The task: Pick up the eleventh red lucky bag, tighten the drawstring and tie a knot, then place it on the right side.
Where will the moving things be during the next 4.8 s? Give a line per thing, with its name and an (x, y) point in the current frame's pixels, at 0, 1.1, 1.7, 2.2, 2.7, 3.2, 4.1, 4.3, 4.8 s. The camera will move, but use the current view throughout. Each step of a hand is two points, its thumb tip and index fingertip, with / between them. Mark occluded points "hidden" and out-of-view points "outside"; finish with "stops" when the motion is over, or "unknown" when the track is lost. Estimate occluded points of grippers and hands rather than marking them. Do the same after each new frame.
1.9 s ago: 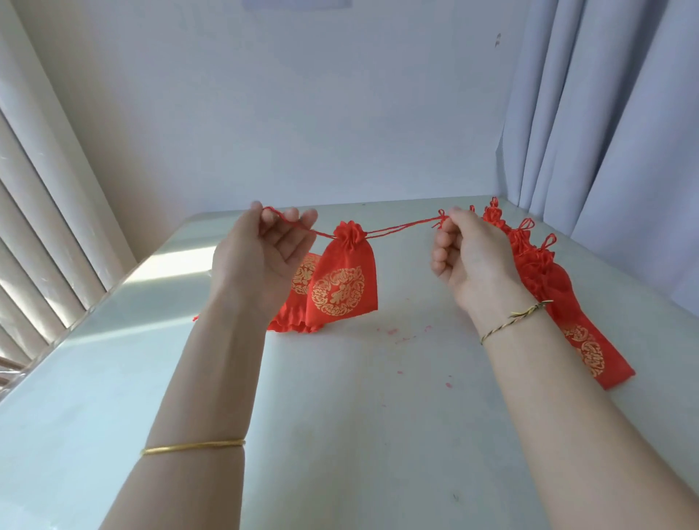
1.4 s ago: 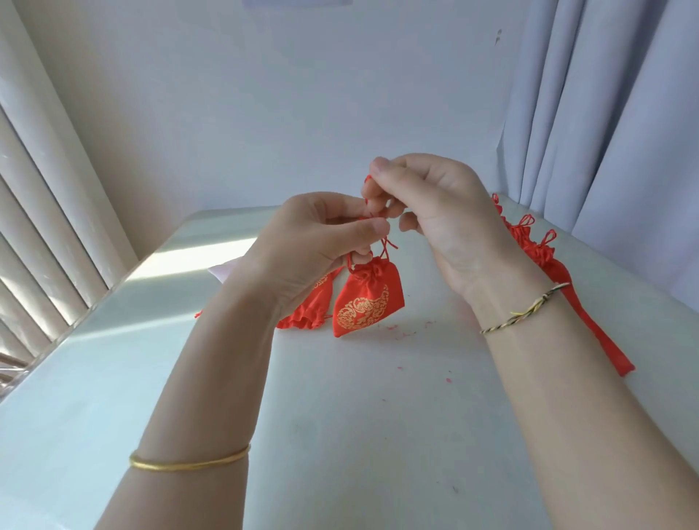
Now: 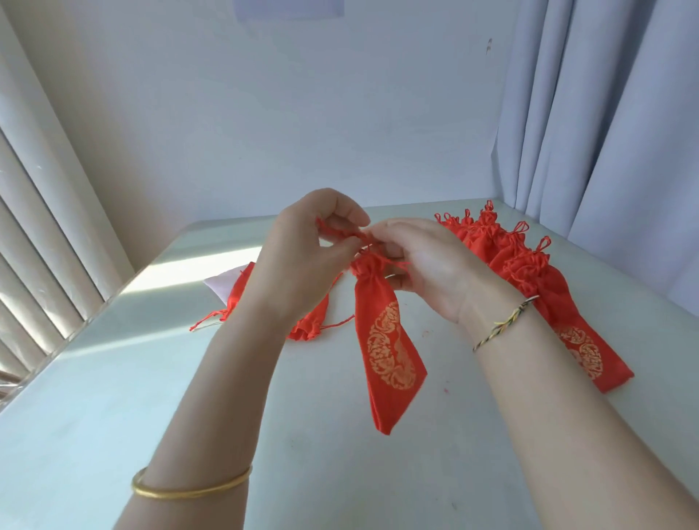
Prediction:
red drawstring lucky bag with gold emblem: (388, 344) (378, 295) (398, 312) (392, 312) (371, 310) (353, 304) (343, 306) (360, 299) (376, 304)
left hand: (354, 242)/(368, 225) (307, 232)/(303, 275) (378, 252)/(376, 255) (351, 234)/(358, 245) (338, 235)/(345, 245) (350, 251)/(337, 217) (347, 240)/(350, 234) (342, 234)/(340, 240) (341, 244)/(342, 253)
right hand: (369, 234)/(351, 243) (416, 234)/(420, 257) (377, 201)/(378, 233) (373, 243)/(368, 234) (344, 253)/(342, 249) (353, 238)/(350, 250) (349, 240)/(355, 250) (353, 244)/(350, 241) (386, 251)/(391, 224)

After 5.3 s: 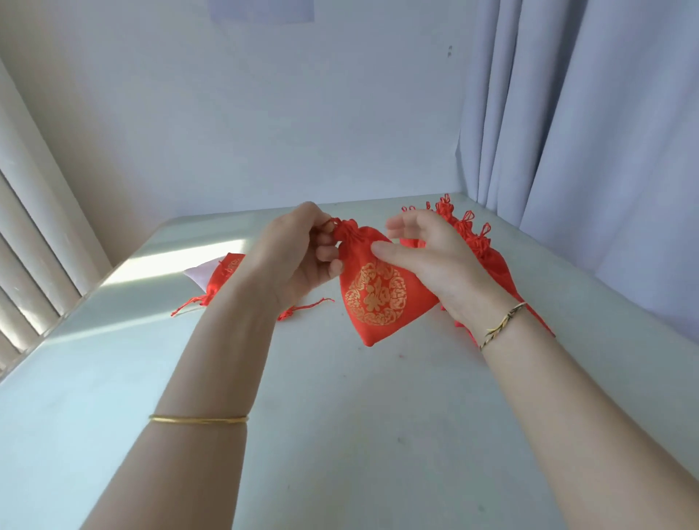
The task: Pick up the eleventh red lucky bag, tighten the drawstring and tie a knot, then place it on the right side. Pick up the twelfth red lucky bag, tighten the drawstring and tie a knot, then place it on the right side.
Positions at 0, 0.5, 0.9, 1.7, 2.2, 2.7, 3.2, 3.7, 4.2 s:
red drawstring lucky bag with gold emblem: (377, 286) (520, 320) (501, 311) (508, 309) (495, 300) stops
red drawstring lucky bag with gold emblem: (284, 293) (284, 293) (284, 293) (284, 293) (273, 285) (279, 268) (303, 271) (305, 268) (293, 269)
left hand: (331, 221)/(331, 229) (499, 345)/(486, 318) (480, 341)/(470, 308) (460, 310)/(449, 295) (247, 312)/(245, 290) (263, 252)/(271, 248) (274, 248)/(271, 254) (244, 240)/(247, 242) (196, 211)/(204, 216)
right hand: (367, 243)/(380, 228) (520, 292)/(523, 286) (487, 319)/(511, 313) (521, 305)/(543, 278) (321, 292)/(320, 271) (303, 272)/(300, 260) (335, 236)/(334, 236) (361, 225)/(360, 245) (386, 206)/(378, 216)

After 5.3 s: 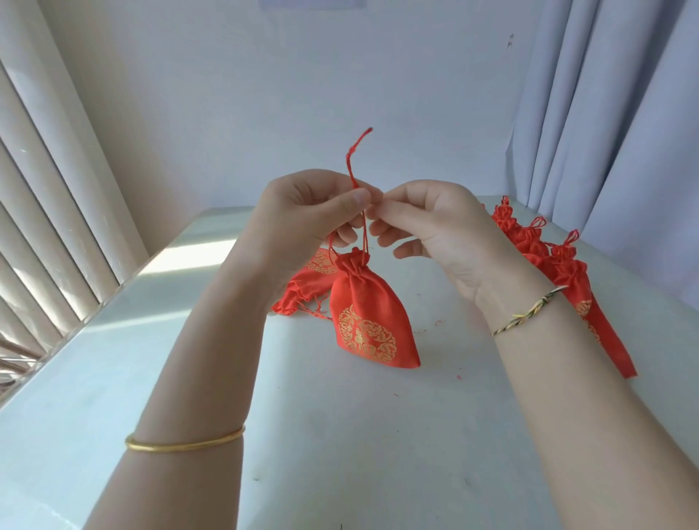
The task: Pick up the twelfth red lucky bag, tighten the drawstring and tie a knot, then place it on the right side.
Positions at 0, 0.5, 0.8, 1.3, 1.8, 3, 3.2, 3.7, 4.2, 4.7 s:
red drawstring lucky bag with gold emblem: (370, 316) (354, 308) (372, 314) (366, 316) (368, 303) (372, 312) (371, 311) (353, 305) (369, 304) (361, 302)
left hand: (363, 196)/(379, 199) (368, 224)/(378, 216) (366, 231)/(394, 213) (362, 217)/(381, 212) (323, 210)/(328, 235) (358, 216)/(364, 228) (352, 216)/(357, 228) (347, 209)/(336, 190) (366, 230)/(378, 225) (369, 233)/(375, 229)
right hand: (368, 205)/(368, 217) (377, 235)/(385, 264) (379, 223)/(363, 230) (374, 220)/(370, 231) (417, 203)/(420, 225) (365, 238)/(372, 228) (349, 248)/(358, 234) (359, 236)/(357, 247) (371, 231)/(383, 237) (369, 235)/(375, 239)

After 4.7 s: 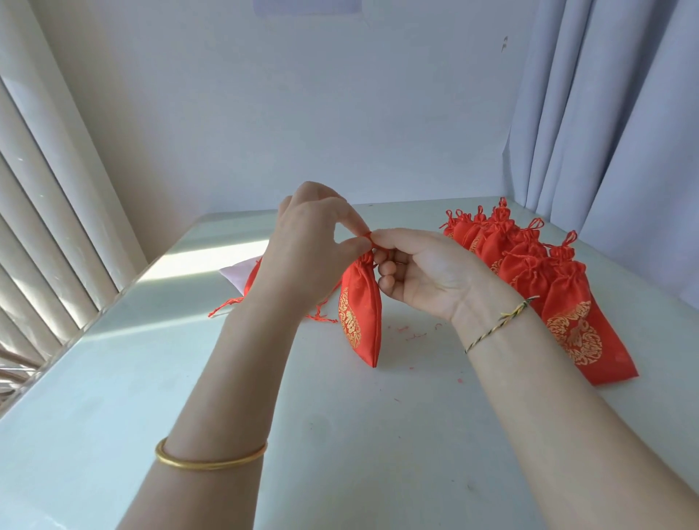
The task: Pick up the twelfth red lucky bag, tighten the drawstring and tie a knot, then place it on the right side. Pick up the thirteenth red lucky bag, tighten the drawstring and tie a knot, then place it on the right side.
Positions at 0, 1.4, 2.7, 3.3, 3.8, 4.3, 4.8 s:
red drawstring lucky bag with gold emblem: (360, 307) (584, 336) (596, 325) stops
red drawstring lucky bag with gold emblem: (320, 290) (320, 290) (320, 290) (289, 279) (330, 280) (357, 283) (354, 287)
left hand: (367, 237)/(373, 234) (596, 352)/(542, 328) (410, 324)/(399, 308) (260, 302)/(260, 273) (335, 251)/(340, 248) (327, 249)/(328, 260) (330, 252)/(330, 258)
right hand: (367, 239)/(373, 243) (603, 317)/(589, 318) (500, 313)/(510, 288) (296, 289)/(308, 278) (387, 244)/(383, 254) (401, 236)/(389, 248) (412, 245)/(402, 241)

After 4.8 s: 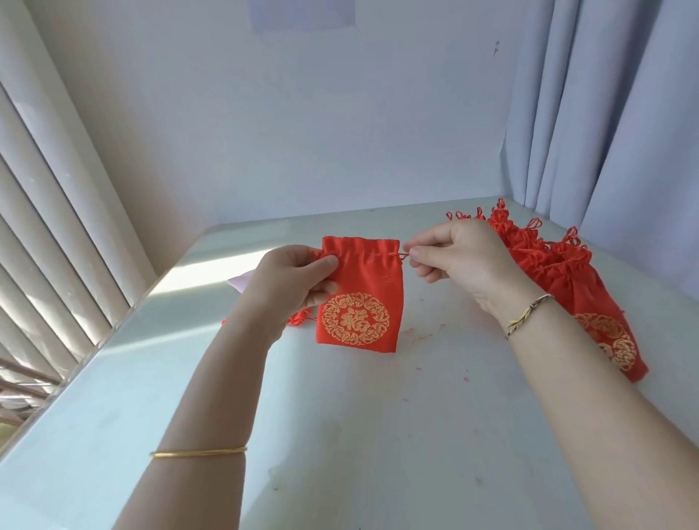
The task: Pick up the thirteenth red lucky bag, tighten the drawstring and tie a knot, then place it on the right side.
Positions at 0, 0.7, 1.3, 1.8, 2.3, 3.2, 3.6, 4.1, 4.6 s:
red drawstring lucky bag with gold emblem: (360, 294) (360, 287) (361, 294) (362, 292) (361, 293) (353, 303) (361, 315) (366, 320) (372, 325)
left hand: (334, 260)/(335, 266) (287, 250)/(291, 252) (297, 240)/(306, 245) (302, 240)/(310, 248) (297, 241)/(307, 248) (326, 194)/(349, 208) (387, 228)/(388, 238) (355, 208)/(370, 212) (365, 237)/(374, 228)
right hand: (413, 250)/(404, 246) (440, 235)/(436, 238) (428, 272)/(420, 244) (407, 262)/(406, 239) (415, 250)/(412, 250) (414, 168)/(409, 202) (376, 168)/(373, 203) (373, 218)/(369, 226) (387, 200)/(382, 233)

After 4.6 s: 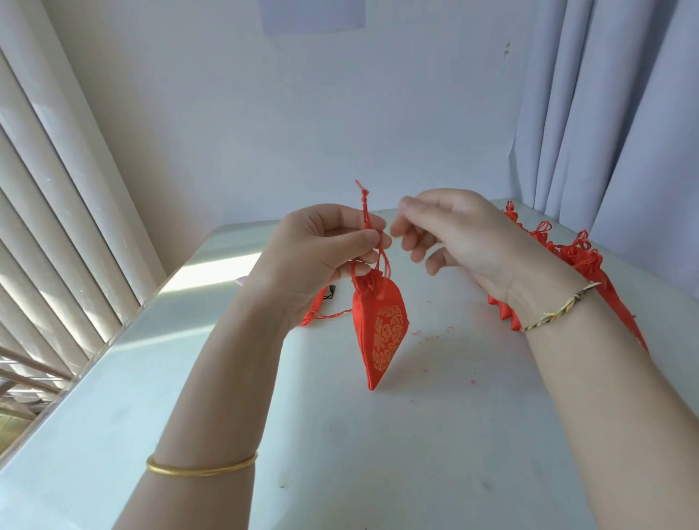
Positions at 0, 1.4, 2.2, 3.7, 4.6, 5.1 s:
red drawstring lucky bag with gold emblem: (380, 326) (394, 300) (385, 290) (400, 324) (360, 319) (363, 300)
left hand: (374, 239)/(383, 230) (325, 227)/(336, 235) (298, 230)/(317, 249) (361, 227)/(374, 248) (344, 227)/(346, 233) (345, 238)/(377, 230)
right hand: (396, 202)/(391, 235) (400, 254)/(393, 263) (424, 235)/(428, 249) (391, 230)/(367, 221) (355, 246)/(352, 248) (372, 245)/(375, 252)

